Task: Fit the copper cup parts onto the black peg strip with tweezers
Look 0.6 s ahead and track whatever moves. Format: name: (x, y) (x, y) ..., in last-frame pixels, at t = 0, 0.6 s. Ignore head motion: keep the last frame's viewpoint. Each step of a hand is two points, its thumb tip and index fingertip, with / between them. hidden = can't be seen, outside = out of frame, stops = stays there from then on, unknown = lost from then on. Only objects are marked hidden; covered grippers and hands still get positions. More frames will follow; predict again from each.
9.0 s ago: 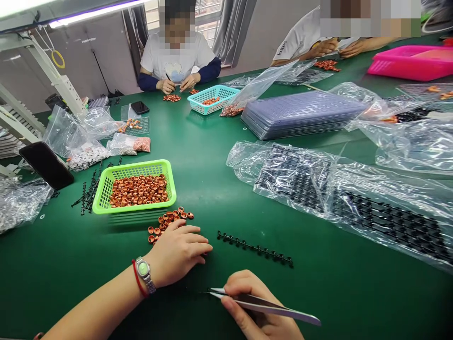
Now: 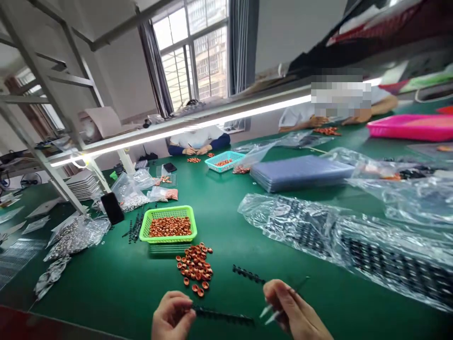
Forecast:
metal tweezers: (285, 301) (259, 310)
left hand: (201, 310)/(198, 304) (222, 315)/(220, 312)
right hand: (272, 279)/(265, 301) (234, 294)/(238, 309)

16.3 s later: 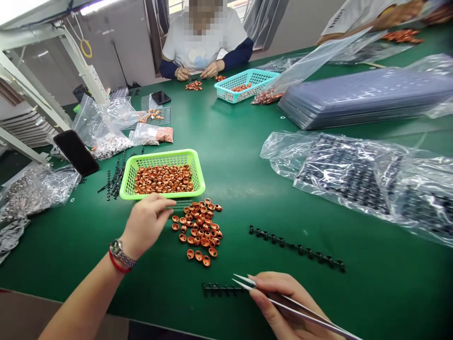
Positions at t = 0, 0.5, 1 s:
left hand: (166, 205)/(174, 199) (184, 239)/(192, 242) (207, 292)/(219, 298)

